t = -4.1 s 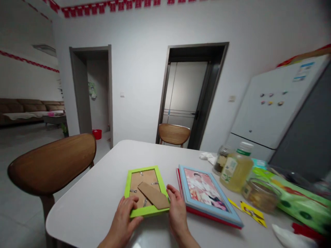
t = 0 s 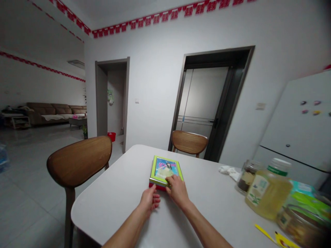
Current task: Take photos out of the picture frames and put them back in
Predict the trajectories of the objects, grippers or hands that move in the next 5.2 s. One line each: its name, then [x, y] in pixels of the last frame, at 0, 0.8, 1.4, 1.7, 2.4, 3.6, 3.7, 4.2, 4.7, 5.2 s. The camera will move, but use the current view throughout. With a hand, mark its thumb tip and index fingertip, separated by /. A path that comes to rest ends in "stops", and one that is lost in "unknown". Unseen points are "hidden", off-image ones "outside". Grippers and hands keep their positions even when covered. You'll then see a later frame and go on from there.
green picture frame: [167, 172] [168, 238] [170, 241] [171, 239] [169, 236] [167, 233] [167, 234] [169, 234] [168, 233] [168, 229]
brown backing board with stand: hidden [169, 232] [170, 234] [170, 233] [168, 229] [165, 229] [165, 230] [167, 230] [166, 228] [168, 225]
left hand: [156, 180]/[158, 189] outside outside [149, 231]/[150, 208] [147, 230]/[150, 210] [147, 231]/[150, 210] [147, 231]/[150, 211] [147, 231]/[149, 210] [147, 230]/[149, 210] [152, 225]/[150, 209]
right hand: [166, 188]/[165, 182] [193, 227]/[184, 215] [190, 222]/[190, 212] [182, 220]/[180, 210] [154, 218]/[153, 222] [164, 199]/[162, 199] [164, 200]/[162, 198] [167, 215]/[162, 210] [170, 240]/[168, 225] [174, 233]/[170, 217]

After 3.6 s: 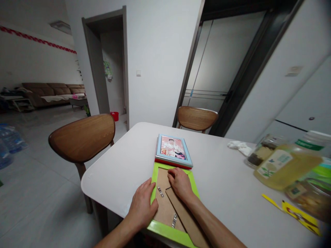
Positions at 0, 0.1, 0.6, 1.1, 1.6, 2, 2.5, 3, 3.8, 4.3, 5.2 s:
green picture frame: [173, 202] [173, 202] [175, 203] [174, 202] [175, 199] [182, 211] [184, 205] stops
brown backing board with stand: [172, 200] [172, 200] [174, 201] [174, 200] [175, 196] [158, 188] [129, 184] stops
photo of girl in yellow-green dress: hidden hidden hidden hidden hidden [185, 204] [185, 204] [183, 201] [154, 196] [154, 192] [201, 212]
left hand: [154, 200]/[156, 183] [154, 201]/[156, 183] [154, 200]/[156, 183] [154, 199]/[155, 183] [158, 196]/[156, 182] [146, 178]/[146, 181] [122, 176]/[120, 166] [205, 239]/[206, 205] [137, 214]/[140, 195] [146, 213]/[160, 199] [175, 236]/[174, 208]
right hand: [170, 173]/[168, 172] [170, 174]/[168, 172] [173, 188]/[168, 183] [177, 208]/[174, 196] [181, 203]/[177, 189] [181, 190]/[180, 180] [203, 197]/[204, 183] [207, 195]/[202, 179] [208, 203]/[208, 193] [202, 203]/[200, 194] [210, 200]/[200, 188]

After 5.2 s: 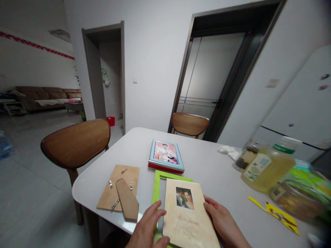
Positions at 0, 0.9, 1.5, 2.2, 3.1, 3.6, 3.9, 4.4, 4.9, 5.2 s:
green picture frame: [175, 210] [175, 208] [175, 206] [177, 206] [176, 207] [160, 201] stops
brown backing board with stand: [121, 189] [121, 189] [119, 187] [149, 198] [176, 205] [160, 198] stops
photo of girl in yellow-green dress: [187, 213] [175, 204] [171, 198] [171, 198] hidden hidden hidden hidden hidden hidden
left hand: [164, 239]/[165, 212] outside/[174, 222] [131, 219]/[132, 194] [139, 229]/[145, 209] [167, 237]/[171, 222] [155, 242]/[151, 222] [154, 242]/[150, 224] [154, 241]/[150, 224] stops
right hand: [198, 202]/[190, 191] [188, 199]/[188, 192] [189, 204]/[188, 197] [167, 228]/[159, 209] unknown

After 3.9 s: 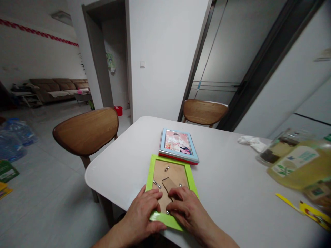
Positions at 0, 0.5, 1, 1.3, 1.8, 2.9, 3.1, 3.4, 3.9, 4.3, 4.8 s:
green picture frame: [172, 191] [172, 191] [172, 190] [173, 191] [173, 193] [175, 195] [176, 195] [175, 194] [175, 195] [177, 194] [177, 198]
brown backing board with stand: [172, 189] [172, 188] [171, 188] [171, 189] [172, 191] [174, 192] [175, 191] [174, 191] [174, 192] [176, 193] [176, 197]
left hand: [167, 232]/[162, 214] [167, 231]/[161, 214] [167, 229]/[161, 214] [166, 229]/[161, 213] [166, 230]/[162, 215] [167, 231]/[162, 216] [166, 231]/[162, 215] [167, 231]/[162, 216] [166, 235]/[161, 217] [163, 220]/[162, 222] [169, 238]/[162, 223]
right hand: [171, 209]/[167, 212] [172, 219]/[165, 211] [170, 206]/[165, 208] [171, 216]/[163, 209] [175, 232]/[165, 215] [190, 189]/[187, 193] [181, 187]/[178, 187] [158, 181]/[158, 186] [170, 172]/[168, 173] [172, 167]/[173, 169] [190, 166]/[189, 166]

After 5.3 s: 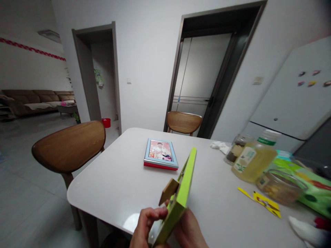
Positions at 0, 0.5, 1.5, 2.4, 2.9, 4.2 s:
green picture frame: [178, 196] [217, 199] [210, 193] stops
light blue picture frame: [161, 152] [161, 152] [161, 151] [153, 206] [156, 200] [159, 200]
photo of girl in yellow-green dress: hidden [216, 197] [209, 192] stops
brown backing board with stand: hidden hidden hidden [155, 203] [158, 199] [158, 197]
left hand: outside/[161, 215] [200, 219]/[196, 197] [152, 168]/[150, 155] [142, 194]/[145, 182] [139, 199]/[137, 179] [140, 198]/[140, 179]
right hand: [176, 193]/[167, 188] [229, 187]/[228, 181] [172, 159]/[174, 157] [146, 239]/[131, 213] [165, 180]/[161, 173] [170, 187]/[166, 184]

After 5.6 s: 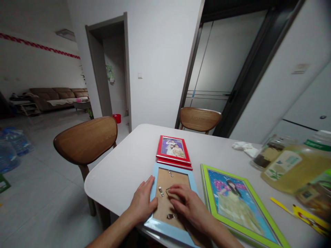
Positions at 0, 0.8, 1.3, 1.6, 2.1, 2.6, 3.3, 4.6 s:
light blue picture frame: [175, 202] [175, 200] [176, 219] [178, 203] [182, 204] [184, 202] [178, 205] [179, 210]
brown backing board with stand: [174, 198] [175, 197] [170, 189] [135, 182] [126, 185] stops
pink photo of person in white: hidden hidden hidden [178, 202] [178, 202] [161, 180] [148, 196] [179, 202]
left hand: [155, 197]/[154, 177] [156, 198]/[154, 178] [159, 185]/[160, 183] [126, 176]/[126, 178] [138, 197]/[139, 181] [157, 192]/[160, 173] [137, 223]/[140, 196] outside/[171, 215]
right hand: [171, 196]/[167, 192] [179, 210]/[176, 197] [177, 194]/[173, 183] [194, 195]/[194, 186] [200, 189]/[202, 174] [195, 184]/[199, 170] [195, 197]/[193, 188] [193, 189]/[190, 179]

